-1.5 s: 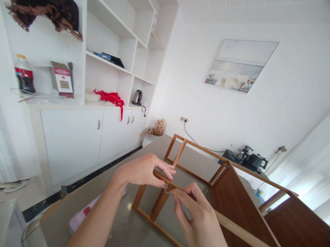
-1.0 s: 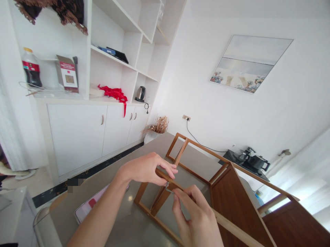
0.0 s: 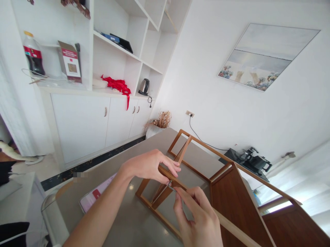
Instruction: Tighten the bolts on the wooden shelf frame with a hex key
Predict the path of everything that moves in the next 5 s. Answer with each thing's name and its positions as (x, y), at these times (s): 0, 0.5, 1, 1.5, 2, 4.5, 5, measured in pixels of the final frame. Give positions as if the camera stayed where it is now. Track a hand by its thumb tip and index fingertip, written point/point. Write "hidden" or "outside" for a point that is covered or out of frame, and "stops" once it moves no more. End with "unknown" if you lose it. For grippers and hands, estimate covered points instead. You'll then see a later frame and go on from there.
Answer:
right hand: (181, 197)/(174, 189) (180, 200)/(174, 191) (180, 199)/(175, 192) (170, 195)/(168, 201) (161, 189)/(156, 193) (179, 198)/(174, 192) (179, 197)/(175, 190)

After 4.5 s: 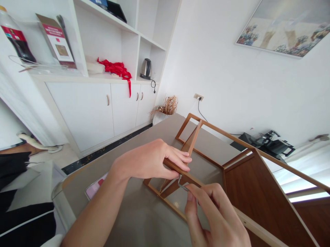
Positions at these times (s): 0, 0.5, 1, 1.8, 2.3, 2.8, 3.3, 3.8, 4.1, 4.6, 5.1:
silver L-shaped hex key: (182, 186) (181, 185) (183, 187) (182, 183) (181, 184) (181, 183) (183, 186) (177, 182) (176, 183) (178, 183) (185, 185)
left hand: (178, 176)/(192, 174) (177, 178)/(193, 172) (180, 180)/(192, 171) (177, 178)/(192, 170) (177, 177)/(193, 170) (178, 178)/(193, 170) (178, 177)/(192, 171) (175, 177)/(193, 171) (174, 176)/(193, 171) (175, 175)/(192, 172) (176, 176)/(192, 167)
right hand: (192, 198)/(186, 190) (192, 198)/(186, 187) (193, 202)/(187, 190) (192, 199)/(187, 187) (192, 199)/(188, 187) (193, 195)/(188, 185) (185, 198)/(184, 191) (168, 186)/(168, 186) (169, 186)/(169, 184) (169, 189)/(171, 187) (184, 197)/(184, 189)

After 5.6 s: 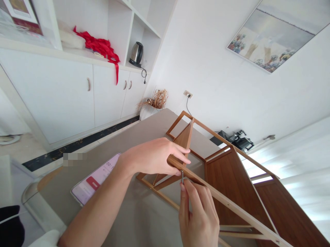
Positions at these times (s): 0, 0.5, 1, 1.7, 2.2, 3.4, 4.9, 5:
left hand: (181, 174)/(191, 164) (180, 172)/(191, 163) (180, 173)/(191, 164) (176, 171)/(192, 164) (171, 173)/(191, 163) (172, 170)/(191, 164) stops
right hand: (182, 190)/(181, 182) (183, 189)/(181, 180) (193, 195)/(186, 180) (191, 193)/(184, 179) (178, 184)/(175, 183) (191, 192)/(184, 179) (175, 182)/(172, 184) (175, 183)/(172, 183)

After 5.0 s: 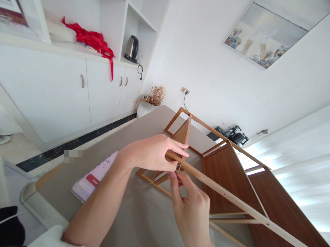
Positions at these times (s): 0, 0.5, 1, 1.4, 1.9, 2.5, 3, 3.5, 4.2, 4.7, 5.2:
silver L-shaped hex key: (178, 169) (189, 173) (187, 169) (187, 170) (185, 195) (183, 191) (185, 192) (189, 177) (180, 170) stops
left hand: (172, 165)/(190, 158) (175, 163)/(190, 154) (176, 166)/(186, 159) (173, 165)/(187, 158) (173, 164)/(186, 159) (172, 164)/(186, 158) (173, 164)/(186, 158) (181, 168)/(187, 159) (179, 164)/(188, 157) (175, 164)/(188, 158) (174, 163)/(188, 158)
right hand: (174, 177)/(171, 177) (182, 178)/(182, 174) (183, 174)/(181, 167) (185, 177)/(184, 169) (186, 177)/(183, 165) (180, 172)/(182, 166) (180, 172)/(184, 165) (194, 183)/(191, 179) (186, 180)/(181, 172) (191, 187)/(182, 172) (189, 186)/(184, 170)

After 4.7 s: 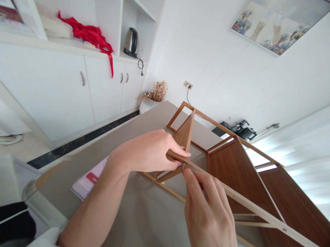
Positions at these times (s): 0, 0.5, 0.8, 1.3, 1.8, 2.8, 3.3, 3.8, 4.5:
right hand: (195, 188)/(186, 172) (193, 187)/(187, 169) (194, 189)/(183, 171) (191, 185)/(185, 170) (177, 174)/(180, 171) (183, 178)/(184, 171) (190, 184)/(186, 172) (196, 189)/(187, 171) (187, 181)/(183, 173)

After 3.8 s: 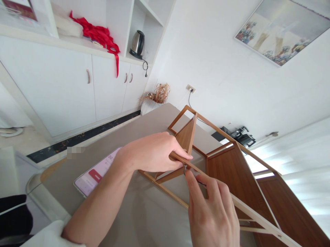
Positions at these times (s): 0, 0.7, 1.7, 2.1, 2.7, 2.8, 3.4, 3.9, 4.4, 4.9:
right hand: (197, 190)/(189, 173) (188, 182)/(185, 174) (186, 181)/(185, 172) (186, 181)/(184, 175) (178, 182)/(175, 178) (181, 182)/(178, 176) (194, 184)/(188, 173) (206, 188)/(191, 175) (187, 180)/(183, 176) (189, 184)/(188, 176)

